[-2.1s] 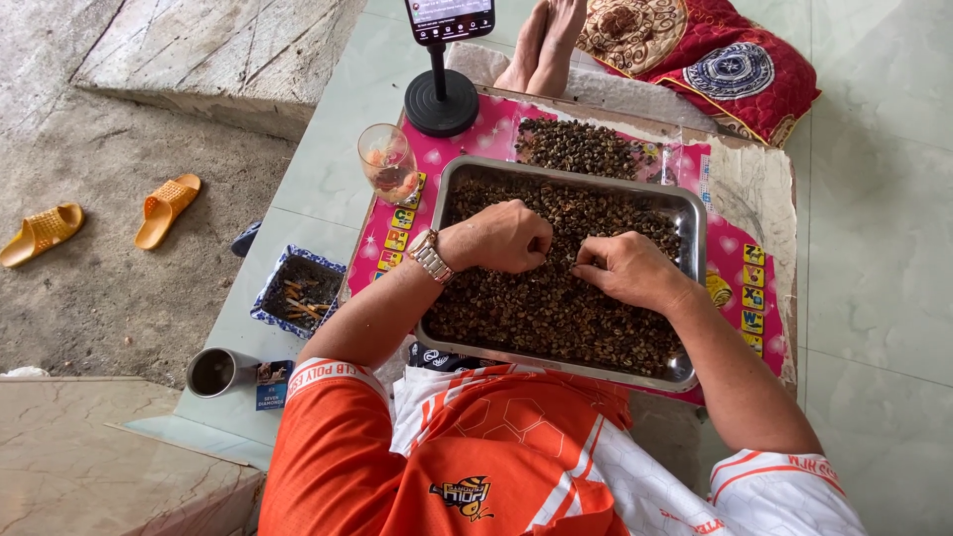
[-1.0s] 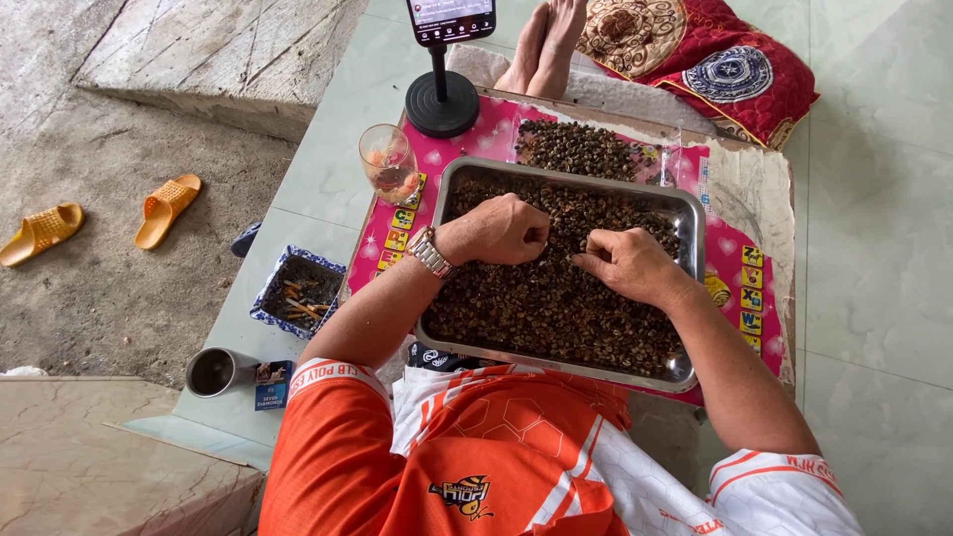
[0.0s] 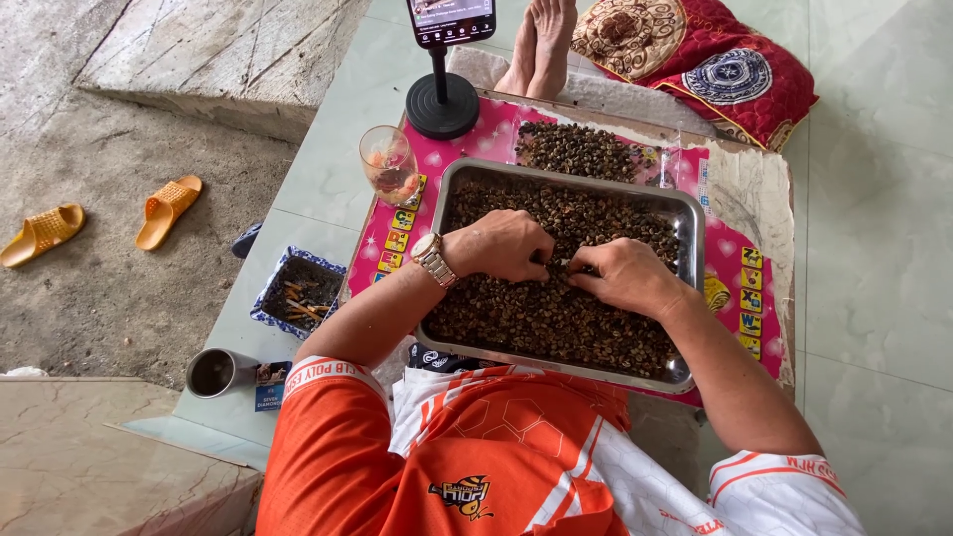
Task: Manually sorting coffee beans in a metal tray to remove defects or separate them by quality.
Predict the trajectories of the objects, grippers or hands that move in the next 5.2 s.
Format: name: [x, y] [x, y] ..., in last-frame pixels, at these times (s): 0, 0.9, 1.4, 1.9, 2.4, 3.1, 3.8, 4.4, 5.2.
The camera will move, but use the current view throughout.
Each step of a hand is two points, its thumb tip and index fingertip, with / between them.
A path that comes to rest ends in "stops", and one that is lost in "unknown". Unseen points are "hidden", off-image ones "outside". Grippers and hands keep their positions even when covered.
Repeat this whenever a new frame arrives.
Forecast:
left hand: [544, 277]/[534, 266] [550, 268]/[535, 263] [537, 230]/[546, 232] [534, 256]/[529, 253] [539, 236]/[542, 246] [536, 274]/[536, 263] [556, 231]/[542, 240] [539, 274]/[524, 269] [594, 51]/outside
right hand: [574, 280]/[578, 273] [572, 267]/[581, 267] [600, 259]/[586, 264] [575, 284]/[577, 275] [609, 245]/[601, 251] [571, 292]/[571, 275] [605, 251]/[605, 263] [573, 283]/[574, 281] [663, 60]/[622, 106]

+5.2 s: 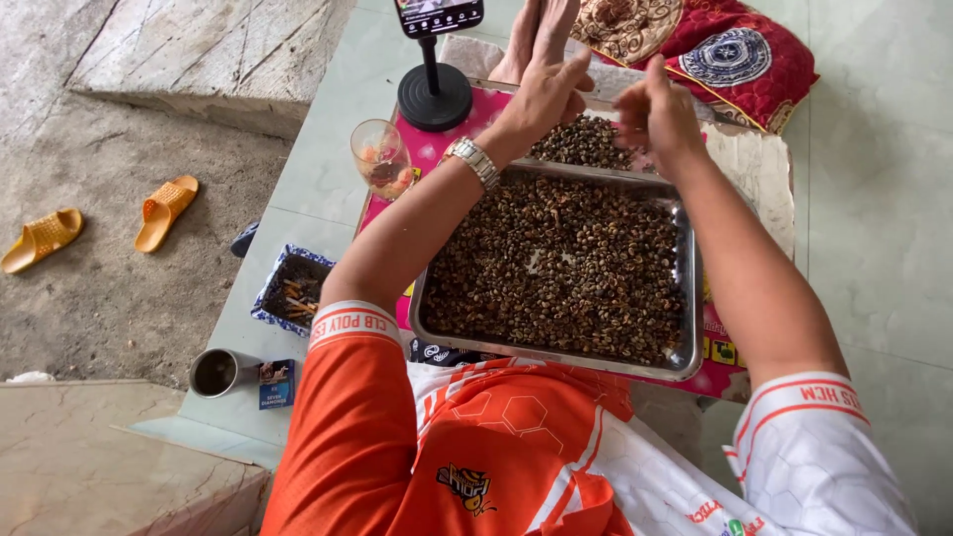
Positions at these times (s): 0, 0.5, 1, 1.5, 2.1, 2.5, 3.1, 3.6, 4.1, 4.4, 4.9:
left hand: [589, 52]/outside [497, 236]/[501, 233] [532, 307]/[547, 280] [496, 343]/[528, 282] [552, 252]/[561, 253] [549, 283]/[551, 274] [559, 224]/[568, 234] [552, 268]/[558, 254] [555, 219]/[550, 228] [552, 259]/[556, 247] [564, 230]/[554, 237]
right hand: [660, 61]/[619, 108] [585, 274]/[594, 248] [572, 314]/[564, 287] [603, 363]/[593, 302] [579, 269]/[578, 237] [583, 276]/[580, 268] [597, 254]/[591, 234] [581, 265]/[579, 253] [612, 232]/[605, 234] [582, 257]/[581, 245] [588, 247]/[584, 251]

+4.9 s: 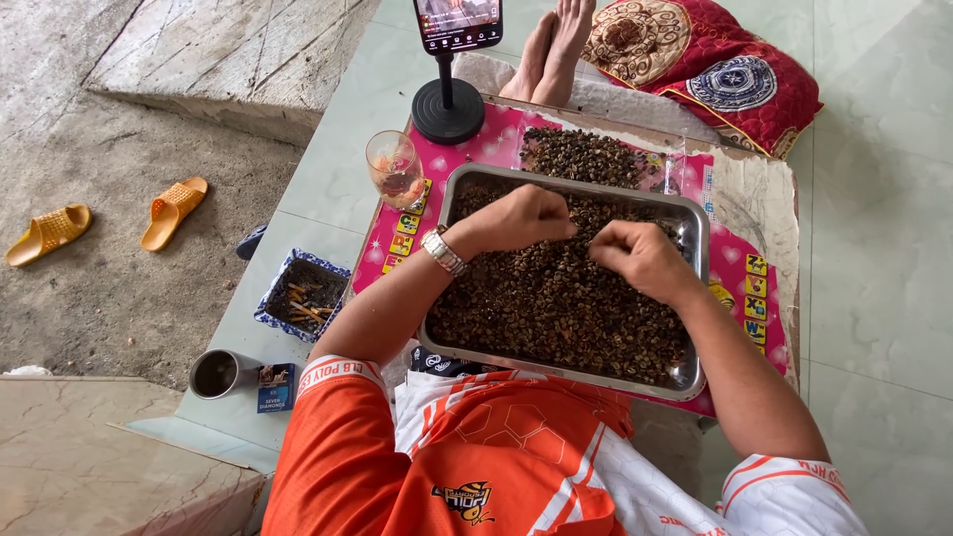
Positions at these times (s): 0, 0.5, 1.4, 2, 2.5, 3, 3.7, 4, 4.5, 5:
left hand: [572, 230]/[561, 237] [565, 263]/[565, 254] [559, 260]/[561, 249] [555, 215]/[552, 222] [550, 255]/[560, 240] [553, 257]/[557, 241] [557, 252]/[555, 247] [557, 242]/[556, 242] [551, 198]/[557, 206] [582, 99]/[573, 137]
right hand: [594, 248]/[590, 251] [610, 227]/[607, 249] [581, 270]/[581, 263] [588, 259]/[590, 258] [585, 274]/[584, 253] [608, 239]/[608, 250] [585, 273]/[585, 264] [585, 268]/[584, 261] [670, 195]/[640, 218] [689, 114]/[653, 158]

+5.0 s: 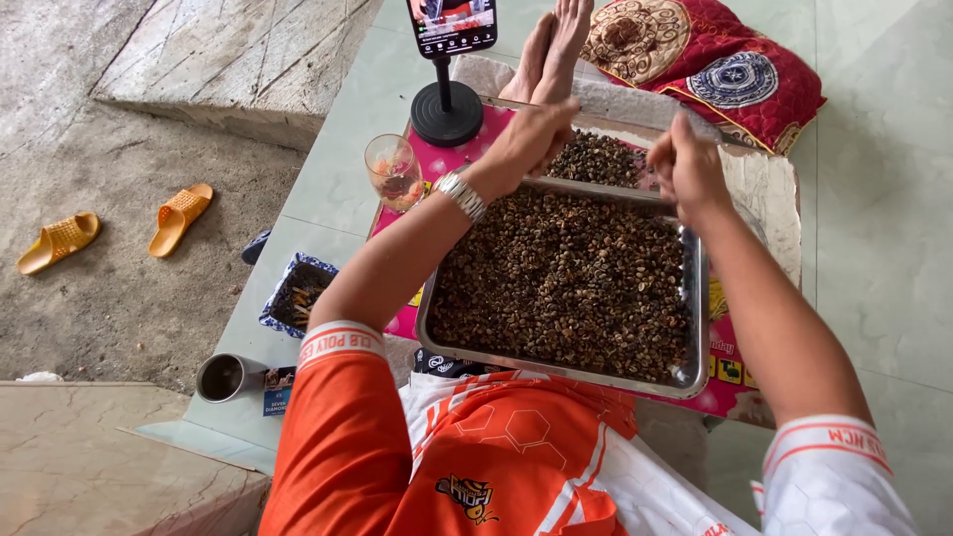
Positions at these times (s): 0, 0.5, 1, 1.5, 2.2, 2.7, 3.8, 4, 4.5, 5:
left hand: [576, 102]/[569, 139] [593, 175]/[592, 176] [540, 285]/[552, 262] [555, 249]/[559, 248] [539, 273]/[542, 263] [562, 260]/[554, 253] [539, 250]/[551, 251] [544, 258]/[546, 254] [543, 271]/[535, 258] [543, 226]/[549, 241]
right hand: [685, 115]/[649, 160] [597, 191]/[610, 178] [586, 288]/[590, 257] [585, 271]/[589, 261] [593, 267]/[589, 256] [588, 279]/[592, 274] [596, 266]/[593, 260] [593, 264]/[590, 259] [594, 266]/[588, 264] [619, 267]/[597, 268]

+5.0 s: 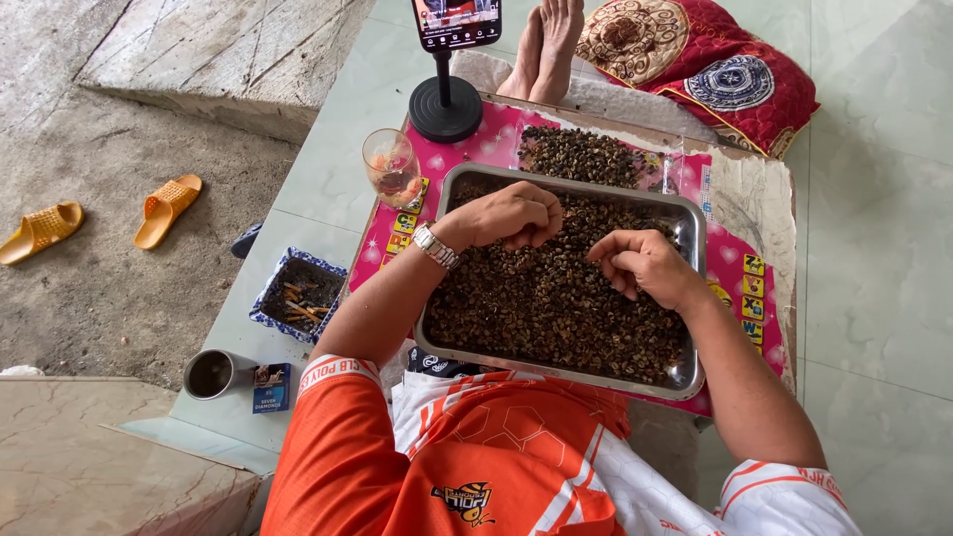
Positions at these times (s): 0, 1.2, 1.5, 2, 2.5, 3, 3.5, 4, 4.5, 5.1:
left hand: [545, 219]/[550, 234] [555, 256]/[552, 257] [554, 255]/[533, 254] [551, 275]/[546, 263] [540, 276]/[538, 267] [552, 264]/[545, 262] [559, 274]/[559, 267] [546, 266]/[555, 253] [557, 267]/[546, 262] [553, 260]/[557, 251]
right hand: [619, 262]/[596, 263] [599, 258]/[594, 257] [586, 286]/[586, 277] [608, 245]/[618, 262] [582, 293]/[575, 269] [582, 284]/[581, 278] [590, 264]/[590, 246] [583, 270]/[585, 265] [595, 260]/[595, 250] [594, 270]/[593, 274]

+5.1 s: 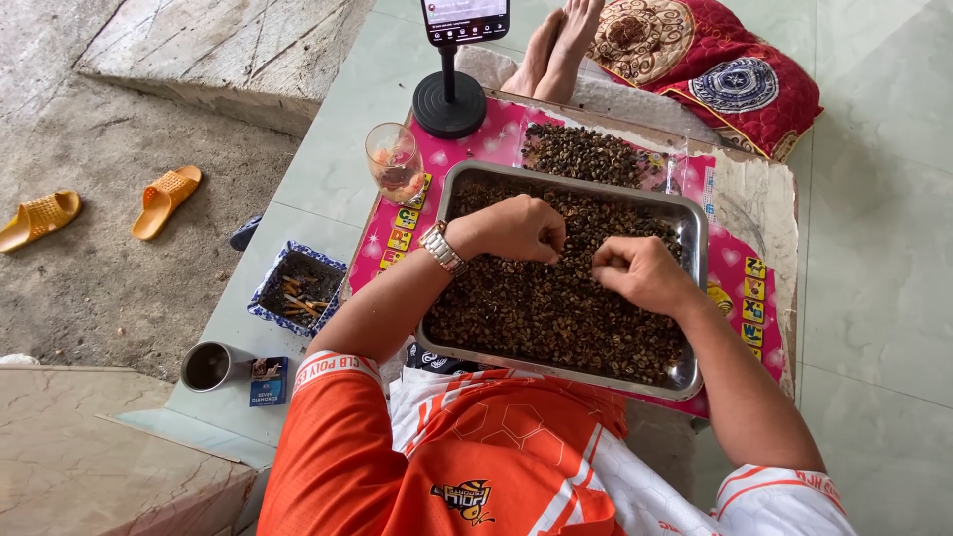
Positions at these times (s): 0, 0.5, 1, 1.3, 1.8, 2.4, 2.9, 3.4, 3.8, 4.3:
left hand: [556, 260]/[560, 251] [561, 252]/[550, 251] [564, 220]/[555, 221] [597, 91]/outside [563, 173]/[561, 183] [443, 27]/[426, 4] outside/[432, 16] [452, 27]/[439, 9] [448, 28]/[439, 13] [387, 6]/[398, 23]
right hand: [597, 271]/[596, 275] [618, 248]/[614, 250] [608, 247]/[609, 257] [638, 140]/[623, 176] [624, 204]/[620, 189] [600, 274]/[598, 255] stops

